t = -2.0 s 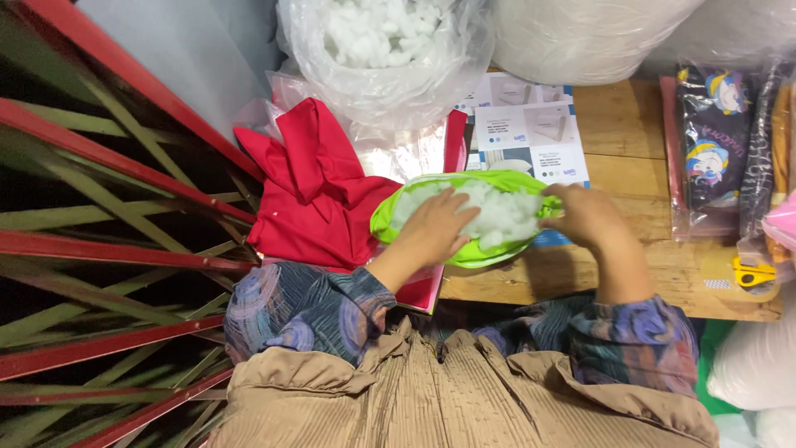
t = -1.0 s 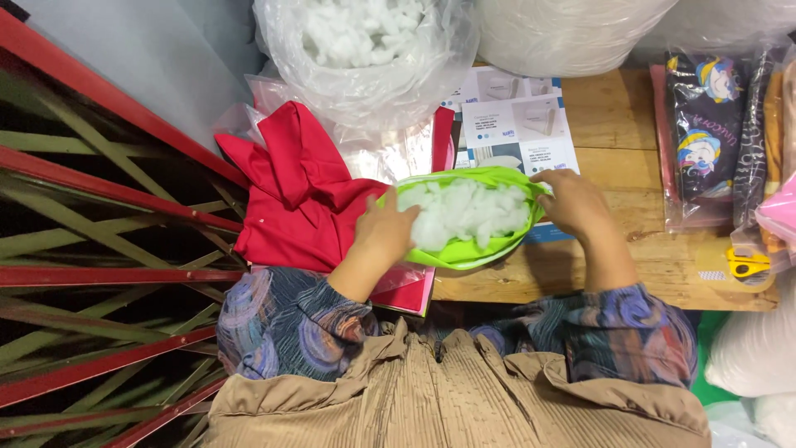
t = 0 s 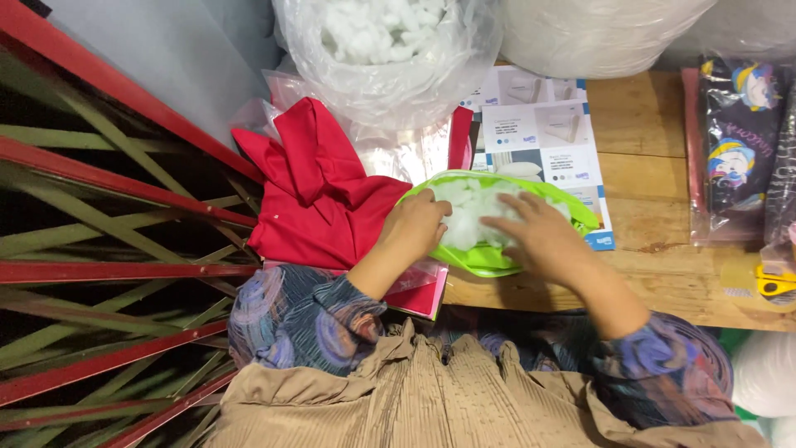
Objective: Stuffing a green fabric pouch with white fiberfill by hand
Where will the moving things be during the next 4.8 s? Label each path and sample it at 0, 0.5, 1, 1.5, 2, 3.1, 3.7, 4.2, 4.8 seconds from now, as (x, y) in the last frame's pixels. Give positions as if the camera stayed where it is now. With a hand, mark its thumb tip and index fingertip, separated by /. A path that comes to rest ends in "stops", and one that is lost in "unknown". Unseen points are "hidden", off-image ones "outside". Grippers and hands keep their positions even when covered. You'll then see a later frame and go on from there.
left hand: (442, 227)/(445, 215) (410, 220)/(415, 202) (401, 226)/(393, 193) (401, 207)/(393, 184) (481, 224)/(486, 202) (493, 228)/(497, 216) (476, 203)/(464, 193) (433, 174)/(439, 163) (459, 180)/(460, 169)
right hand: (509, 248)/(481, 220) (505, 231)/(482, 193) (442, 232)/(429, 213) (449, 229)/(438, 215) (600, 200)/(600, 175) (546, 214)/(545, 189) (539, 229)/(523, 194) (546, 183)/(544, 176) (559, 176)/(558, 156)

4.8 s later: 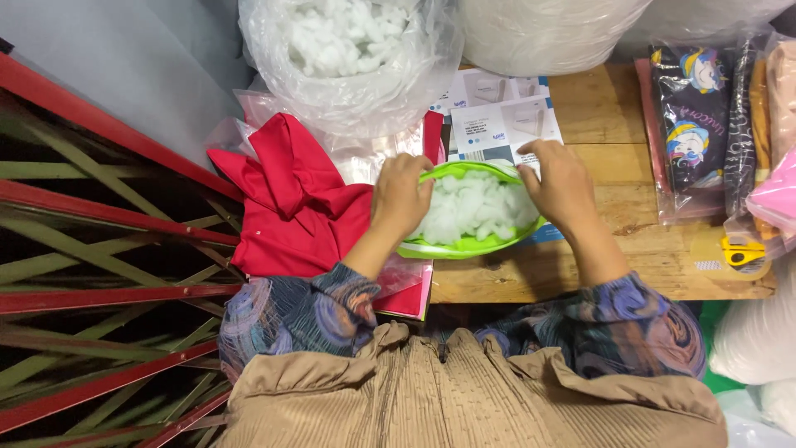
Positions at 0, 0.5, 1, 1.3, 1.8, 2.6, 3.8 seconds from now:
left hand: (430, 183)/(430, 172) (427, 248)/(426, 244) (425, 223)/(425, 229) (433, 238)/(417, 227) (430, 223)/(443, 208) (453, 239)/(456, 198) (431, 232)/(428, 188)
right hand: (524, 171)/(522, 152) (513, 228)/(514, 225) (529, 219)/(526, 229) (530, 234)/(536, 228) (480, 236)/(467, 195) (529, 178)/(532, 180) (490, 217)/(481, 182)

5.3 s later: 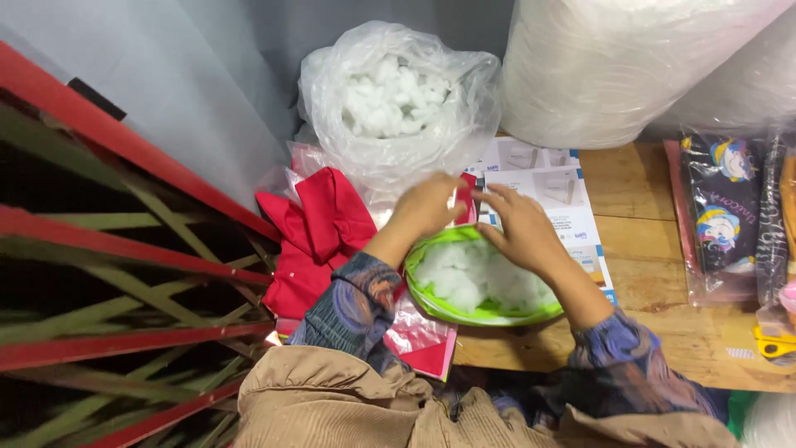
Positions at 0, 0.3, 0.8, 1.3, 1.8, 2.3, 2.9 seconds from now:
open clear plastic bag of fiberfill: (398, 109) (398, 109) (407, 103) (394, 47) (388, 104) (431, 144) (415, 141)
left hand: (464, 207)/(462, 187) (368, 86)/(334, 44) (343, 93)/(343, 87) (267, 22)/(254, 2) (285, 84)/(289, 79) (335, 155)/(311, 103) (356, 156)/(348, 152)
right hand: (478, 227)/(475, 196) (470, 117)/(484, 90) (475, 102)/(476, 110) outside (513, 83)/(498, 73) (527, 136)/(520, 112) (492, 66)/outside

